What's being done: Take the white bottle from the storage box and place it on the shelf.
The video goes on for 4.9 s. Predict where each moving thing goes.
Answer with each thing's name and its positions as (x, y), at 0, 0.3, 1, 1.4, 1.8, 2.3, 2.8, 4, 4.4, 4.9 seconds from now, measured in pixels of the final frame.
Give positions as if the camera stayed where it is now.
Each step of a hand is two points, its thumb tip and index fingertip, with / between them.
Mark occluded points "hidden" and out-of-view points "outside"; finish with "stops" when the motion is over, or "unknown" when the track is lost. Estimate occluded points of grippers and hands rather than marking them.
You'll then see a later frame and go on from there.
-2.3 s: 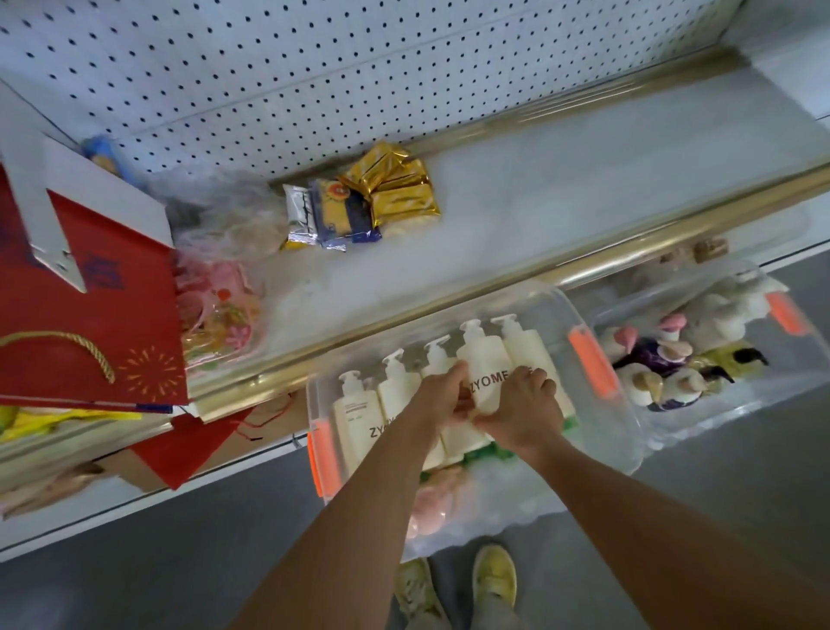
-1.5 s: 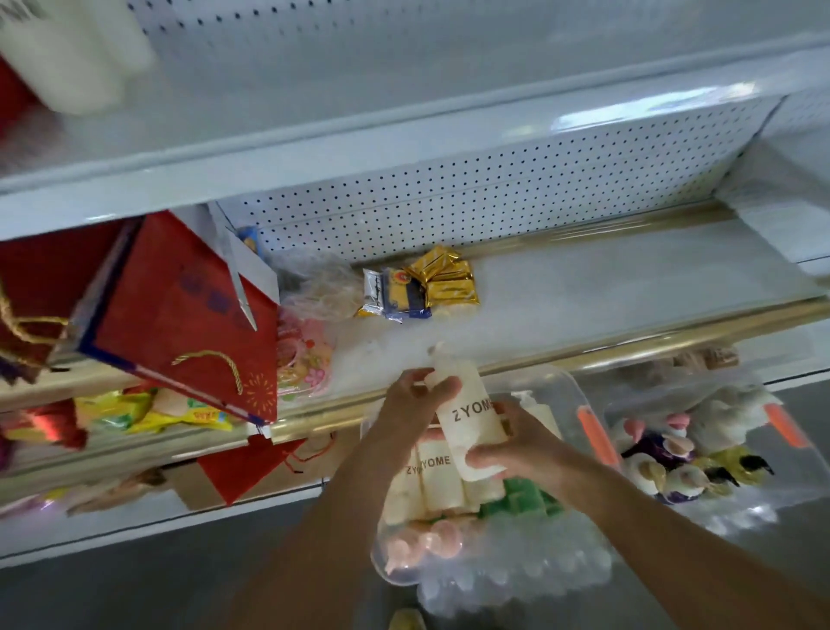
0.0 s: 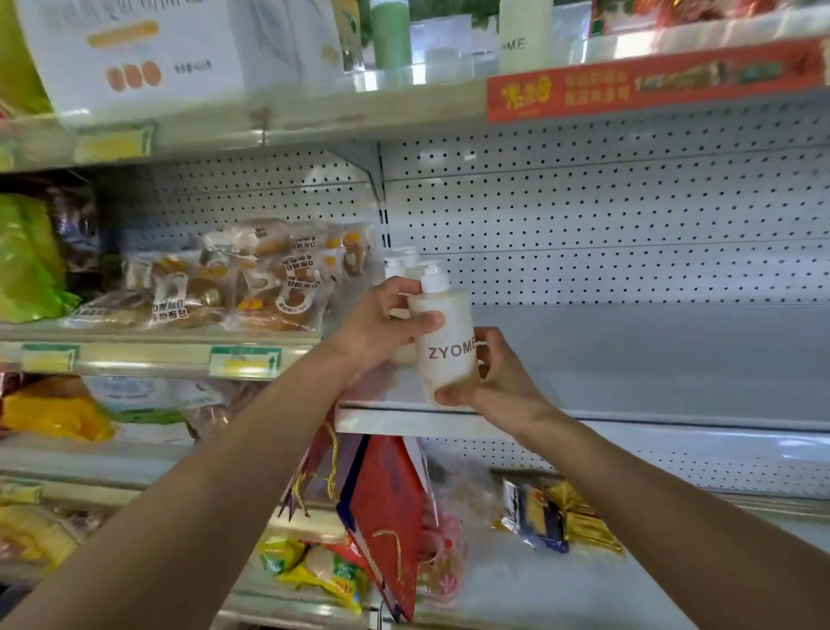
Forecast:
white ZYOME pump bottle: (445, 342) (422, 346) (396, 338) stops
left hand: (440, 320)/(429, 294) (415, 324)/(409, 300) (389, 318)/(385, 300) (385, 321)/(383, 302) (388, 355)/(402, 333) (531, 563)/(535, 542) outside outside outside outside
right hand: (435, 396)/(461, 338) (407, 393)/(435, 339) (384, 382)/(408, 331) (390, 385)/(413, 335) (445, 391)/(447, 356) (575, 556)/(566, 522) outside outside outside outside

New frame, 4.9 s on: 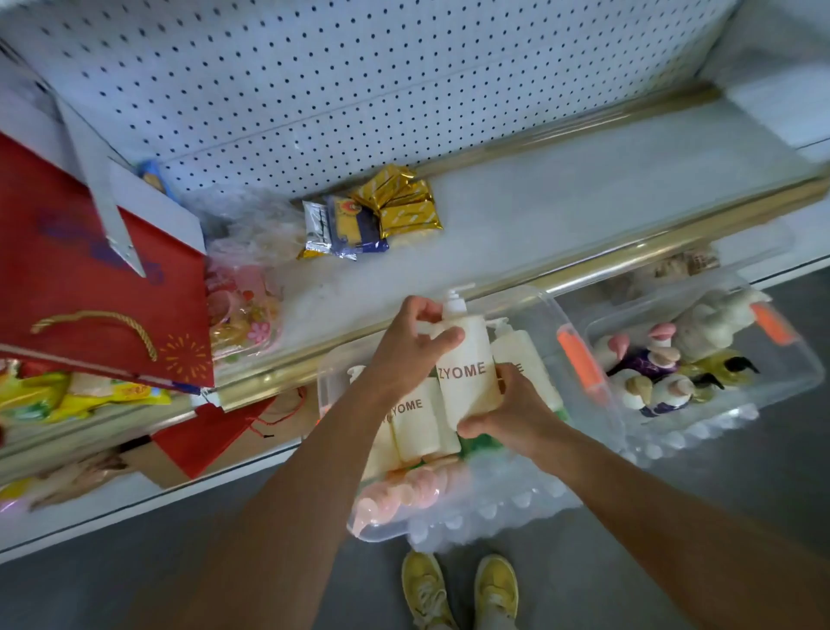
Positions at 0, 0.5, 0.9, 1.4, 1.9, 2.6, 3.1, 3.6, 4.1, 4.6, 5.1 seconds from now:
white ZYOME pump bottle: (467, 368) (422, 302) (310, 198) outside outside outside outside outside outside stops
left hand: (462, 331)/(445, 313) (404, 259)/(373, 230) (181, 80)/(101, 31) unknown
right hand: (457, 433)/(478, 378) (413, 415)/(438, 320) (308, 359)/(335, 203) outside outside outside outside outside outside outside (471, 386)/(463, 361)

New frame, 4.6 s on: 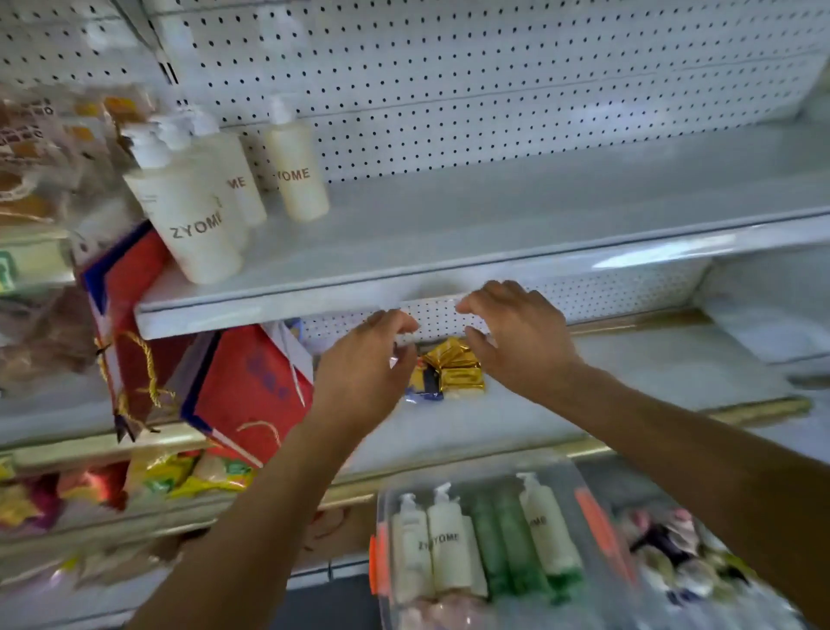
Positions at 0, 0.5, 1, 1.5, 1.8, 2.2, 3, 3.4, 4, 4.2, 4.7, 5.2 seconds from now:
white ZYOME pump bottle: (449, 542) (449, 542) (449, 536) (454, 535) (454, 521) (431, 472) (367, 281) (323, 214) (307, 190) (301, 189) stops
left hand: (410, 339)/(416, 321) (448, 514)/(448, 506) (444, 527)/(441, 537) (448, 539)/(447, 533) (441, 514)/(434, 499) (432, 440)/(424, 420) (370, 247)/(345, 196) (324, 183)/(302, 134) (302, 157)/(286, 128) (292, 157)/(279, 134) (294, 152)/(283, 129) (286, 157)/(259, 134)
right hand: (468, 323)/(459, 304) (505, 521)/(499, 500) (444, 573)/(460, 552) (439, 564)/(451, 552) (445, 558)/(451, 529) (427, 523)/(435, 466) (367, 352)/(382, 281) (319, 276)/(339, 216) (298, 236)/(318, 196) (289, 231)/(308, 192) (292, 226)/(313, 190) (322, 229)/(336, 192)

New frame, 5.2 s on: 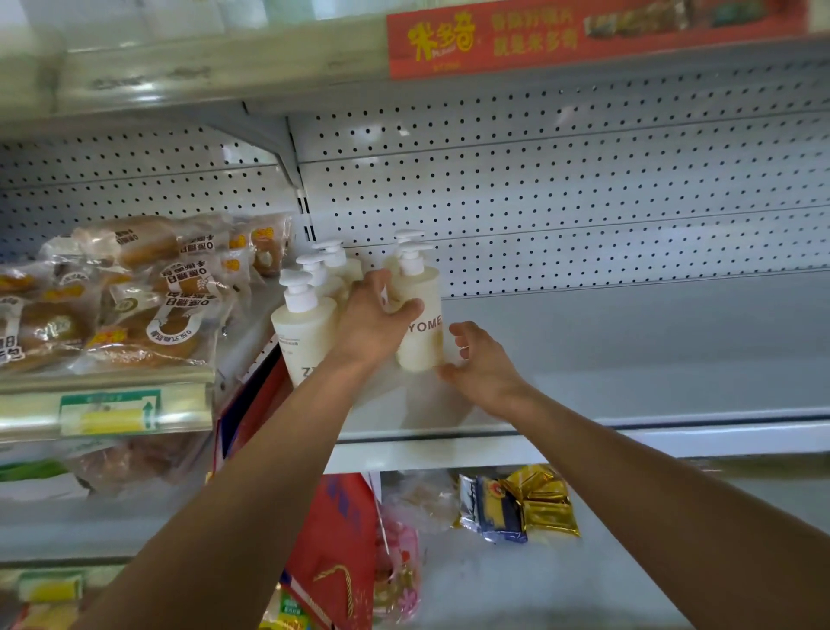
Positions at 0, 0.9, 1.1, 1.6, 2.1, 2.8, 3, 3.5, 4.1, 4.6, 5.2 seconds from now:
white ZYOME pump bottle: outside outside outside outside outside outside outside (550, 473) (420, 360) (393, 340) (392, 338)
left hand: (418, 302)/(391, 275) outside outside outside outside outside/(620, 621) (638, 599)/(592, 564) (570, 444)/(506, 378) (432, 347)/(393, 293) (401, 324)/(372, 280) (393, 326)/(364, 279)
right hand: (438, 366)/(451, 325) outside/(685, 613) outside outside outside outside outside (554, 560)/(551, 483) (411, 423)/(420, 372) (386, 393)/(407, 349) (393, 392)/(408, 348)

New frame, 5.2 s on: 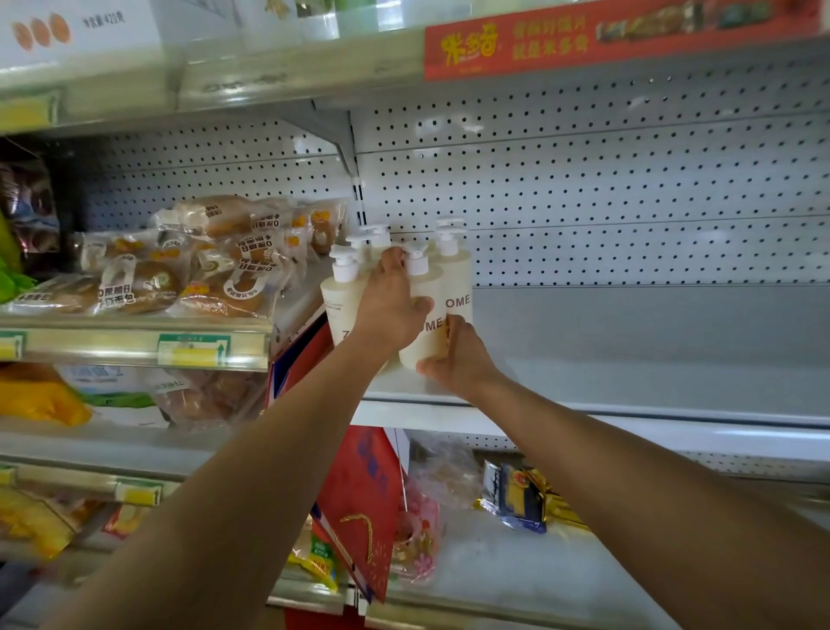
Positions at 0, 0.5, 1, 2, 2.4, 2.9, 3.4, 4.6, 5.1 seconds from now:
white ZYOME pump bottle: (424, 314) (408, 302) stops
white ZYOME pump bottle: outside outside outside outside outside outside (577, 616) (526, 317) (518, 287)
left hand: (425, 303)/(403, 259) (466, 387)/(459, 369) outside outside outside outside/(524, 628) (585, 573)/(550, 527) (539, 297)/(516, 255) (527, 274)/(516, 224)
right hand: (421, 362)/(439, 326) (510, 409)/(498, 385) outside/(563, 624) outside outside outside outside/(585, 616) (502, 357)/(537, 323) (494, 324)/(527, 301)

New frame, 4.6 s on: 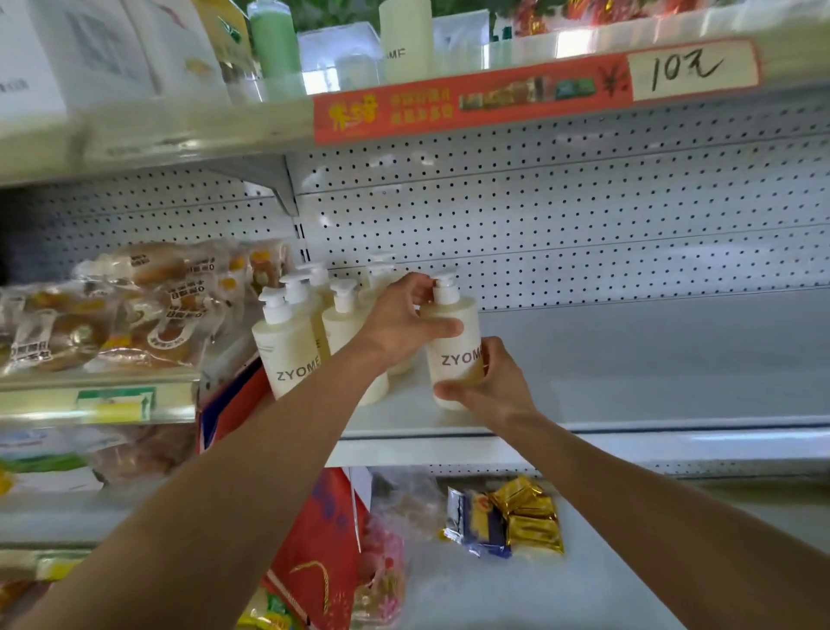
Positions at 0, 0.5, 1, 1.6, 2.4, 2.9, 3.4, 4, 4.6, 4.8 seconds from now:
white ZYOME pump bottle: (454, 347) (450, 316) (445, 308) (450, 313) stops
left hand: (462, 327)/(440, 289) (456, 304)/(444, 257) (445, 296)/(434, 254) (456, 308)/(452, 282) (516, 616)/(503, 586) outside outside outside outside outside
right hand: (435, 388)/(468, 351) (432, 354)/(463, 329) (430, 347)/(455, 319) (475, 358)/(482, 340) (599, 604)/(587, 572) outside outside outside outside outside

